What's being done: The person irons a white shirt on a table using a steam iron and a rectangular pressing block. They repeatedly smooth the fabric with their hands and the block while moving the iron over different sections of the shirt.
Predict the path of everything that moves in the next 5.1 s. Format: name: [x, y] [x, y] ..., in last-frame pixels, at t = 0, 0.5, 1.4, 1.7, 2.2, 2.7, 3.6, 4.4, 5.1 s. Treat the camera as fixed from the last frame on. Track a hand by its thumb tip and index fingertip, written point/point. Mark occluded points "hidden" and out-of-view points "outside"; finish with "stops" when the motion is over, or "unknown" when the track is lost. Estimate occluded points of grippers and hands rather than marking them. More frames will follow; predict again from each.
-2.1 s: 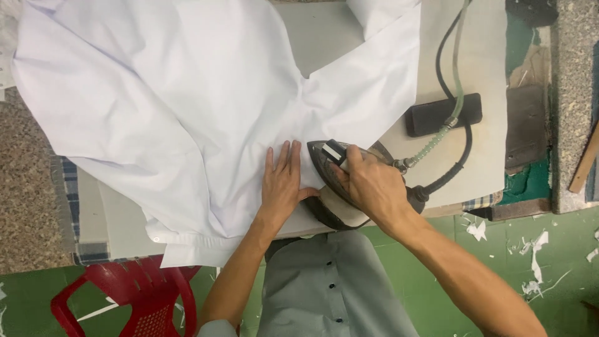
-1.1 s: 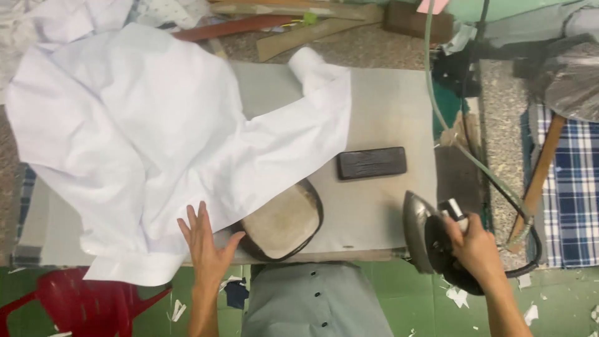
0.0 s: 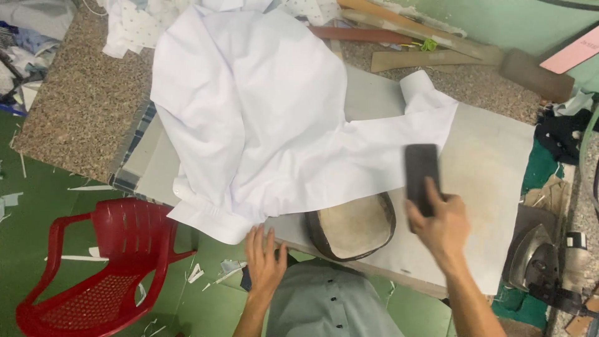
steam iron: [541, 267] [541, 267] [541, 267] [541, 267] [541, 267] [541, 267] [562, 265] [361, 174] [468, 232]
dark rectangular pressing block: [422, 180] [444, 203] [468, 215] [468, 215] [468, 215] [473, 216] [325, 207] [292, 213] [326, 195]
left hand: [282, 241]/[272, 230] [302, 220]/[299, 202] [279, 229]/[277, 201] [335, 221]/[319, 195] [342, 223]/[324, 197] [455, 229]/[486, 229] [342, 220]/[344, 195] [304, 227]/[307, 203] [340, 212]/[345, 186]
right hand: [408, 203]/[428, 180] [427, 215]/[445, 203] [404, 178]/[396, 166] [405, 179]/[395, 167] [378, 195]/[382, 179] [544, 280]/[590, 284] [570, 249]/[581, 251] [342, 182]/[355, 169] [465, 230]/[478, 220]

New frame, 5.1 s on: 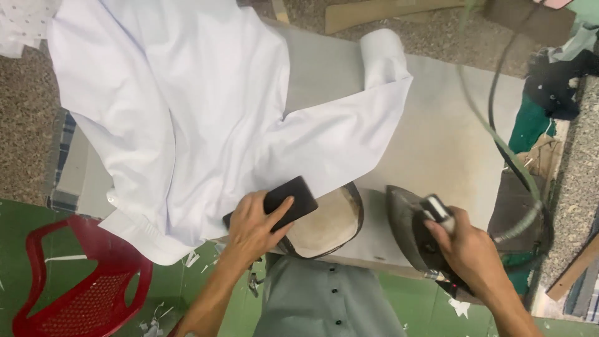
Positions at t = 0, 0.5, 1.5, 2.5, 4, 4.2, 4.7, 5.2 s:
white shirt: [204, 122] [204, 122] [203, 127] [207, 140] stops
steam iron: [431, 234] [541, 242] [521, 255] [536, 238] [295, 167] [295, 170] [401, 183] [433, 217]
dark rectangular pressing block: [271, 208] [425, 204] [427, 207] [432, 219] [252, 241] [253, 241] [262, 203] [291, 181]
left hand: [293, 220]/[291, 196] [422, 211]/[448, 205] [226, 239]/[226, 221] [436, 234]/[451, 212] [279, 248]/[260, 230] [279, 248]/[261, 229] [290, 216]/[286, 190] [312, 198]/[319, 171]
right hand: [430, 228]/[446, 213] [566, 216]/[574, 230] [368, 155]/[360, 143] [552, 219]/[556, 222] [305, 194]/[307, 167] [302, 194]/[305, 170] [411, 197]/[410, 163] [437, 225]/[449, 205]

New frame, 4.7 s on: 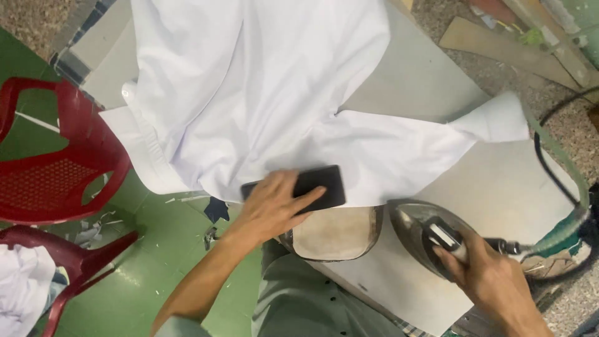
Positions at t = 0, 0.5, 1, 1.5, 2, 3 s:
white shirt: [267, 89] [267, 89] [267, 89] [267, 89] [267, 89] [266, 62]
steam iron: [445, 243] [437, 281] [441, 264] [361, 217] [433, 270] outside
dark rectangular pressing block: [295, 190] [331, 181] [290, 233] [228, 253] [303, 196] [457, 263]
left hand: [309, 213]/[322, 187] [341, 207]/[364, 185] [305, 256]/[316, 230] [243, 269]/[233, 247] [318, 219]/[334, 195] [156, 183]/[165, 182]
right hand: [441, 259]/[458, 225] [437, 290]/[457, 276] [435, 273]/[455, 252] [334, 236]/[354, 210] [425, 281]/[443, 261] [422, 244]/[444, 235]

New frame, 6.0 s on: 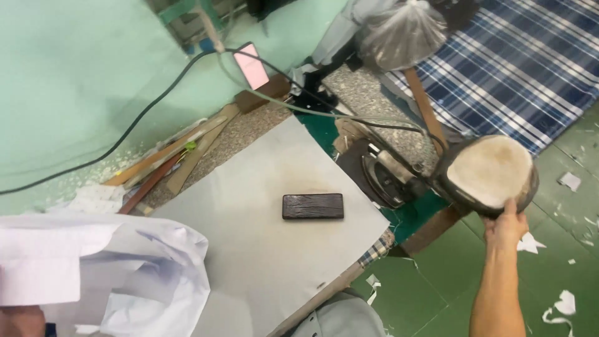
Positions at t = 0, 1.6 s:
white shirt: [108, 271] [78, 336]
round beige pressing pad with dark rim: [487, 173] [416, 210]
left hand: outside/[11, 255] outside
right hand: [508, 199]/[512, 201] [292, 218]/[277, 188]

